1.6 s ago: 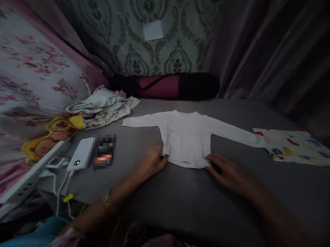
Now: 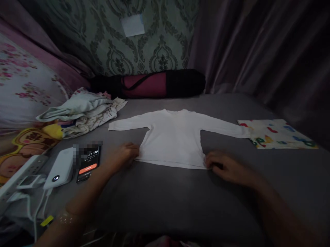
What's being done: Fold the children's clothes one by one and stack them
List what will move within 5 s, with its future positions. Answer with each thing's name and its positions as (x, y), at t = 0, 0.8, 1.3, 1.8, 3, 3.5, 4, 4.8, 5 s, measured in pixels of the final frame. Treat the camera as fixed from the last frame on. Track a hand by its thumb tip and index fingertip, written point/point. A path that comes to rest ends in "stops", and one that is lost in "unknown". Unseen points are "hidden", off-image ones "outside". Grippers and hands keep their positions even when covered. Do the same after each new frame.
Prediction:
left hand: (135, 155)/(139, 159) (201, 155)/(202, 146) (218, 176)/(211, 155) unknown
right hand: (213, 166)/(207, 169) (205, 128)/(201, 127) (207, 127)/(203, 125) (183, 137)/(185, 128) (151, 137)/(156, 127) (141, 155)/(142, 141) (157, 127)/(152, 126) (136, 175)/(130, 165) (146, 163)/(140, 165)

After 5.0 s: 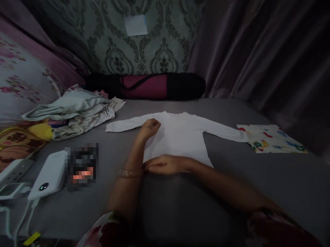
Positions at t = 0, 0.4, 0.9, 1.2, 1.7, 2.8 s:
left hand: (159, 124)/(160, 125) (165, 129)/(164, 125) (163, 140)/(160, 131) (154, 158)/(154, 142) (160, 146)/(162, 142) (177, 151)/(174, 141)
right hand: (149, 167)/(142, 169) (182, 122)/(184, 117) (183, 148)/(181, 136) (194, 175)/(185, 159) (180, 143)/(177, 138) (182, 148)/(180, 138)

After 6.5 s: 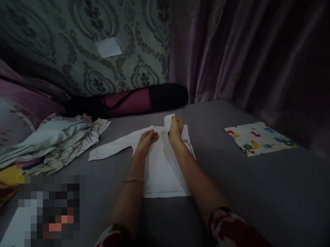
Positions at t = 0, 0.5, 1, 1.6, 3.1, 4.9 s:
left hand: (154, 128)/(155, 131) (155, 133)/(152, 130) (149, 135)/(148, 129) (146, 136)/(147, 130) unknown
right hand: (173, 117)/(171, 118) (166, 121)/(162, 124) (187, 123)/(185, 124) (171, 131)/(180, 126) (157, 137)/(162, 130) (141, 145)/(144, 138)

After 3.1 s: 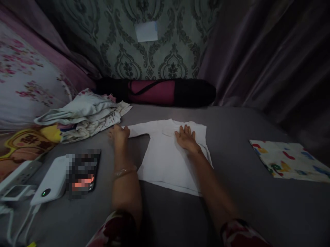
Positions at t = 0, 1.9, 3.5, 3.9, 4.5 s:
right hand: (175, 131)/(180, 126) (159, 135)/(162, 129) (193, 129)/(192, 125) (196, 131)/(196, 128) (182, 126)/(188, 121)

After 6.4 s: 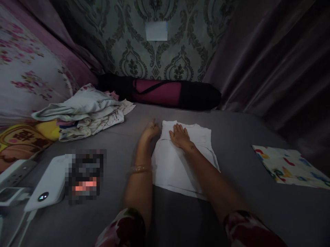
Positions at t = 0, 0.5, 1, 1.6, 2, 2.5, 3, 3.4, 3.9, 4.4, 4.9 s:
left hand: (159, 125)/(156, 120) (159, 124)/(157, 118) (160, 125)/(161, 119) (176, 131)/(169, 125) (180, 132)/(174, 124) (177, 129)/(175, 123) (177, 128)/(172, 125) (177, 132)/(171, 126) (177, 132)/(172, 127) (179, 132)/(177, 125) (180, 144)/(179, 134)
right hand: (170, 132)/(174, 126) (166, 127)/(170, 122) (160, 130)/(162, 123) (195, 131)/(202, 127) (192, 132)/(196, 126) (179, 135)/(179, 126) (173, 139)/(176, 128) (190, 138)/(192, 131) (198, 136)/(199, 130) (192, 134)/(191, 128) (199, 151)/(195, 139)

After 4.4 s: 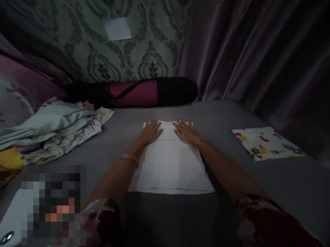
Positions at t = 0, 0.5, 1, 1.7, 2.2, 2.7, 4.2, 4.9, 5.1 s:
white long-sleeved child's shirt: (170, 154) (170, 153) (169, 157) (169, 160) (169, 160) (169, 155) (169, 134) stops
left hand: (162, 130)/(160, 123) (163, 143)/(161, 133) (144, 174)/(145, 158) (127, 194)/(136, 187) (123, 192)/(135, 187) (125, 176)/(131, 171) (142, 122)/(142, 120) (144, 121)/(144, 126) (146, 126)/(145, 126)
right hand: (175, 131)/(173, 124) (182, 146)/(178, 135) (198, 180)/(190, 164) (215, 193)/(203, 187) (215, 192)/(204, 186) (216, 181)/(206, 176) (194, 124)/(195, 124) (193, 123)/(193, 128) (193, 124)/(193, 127)

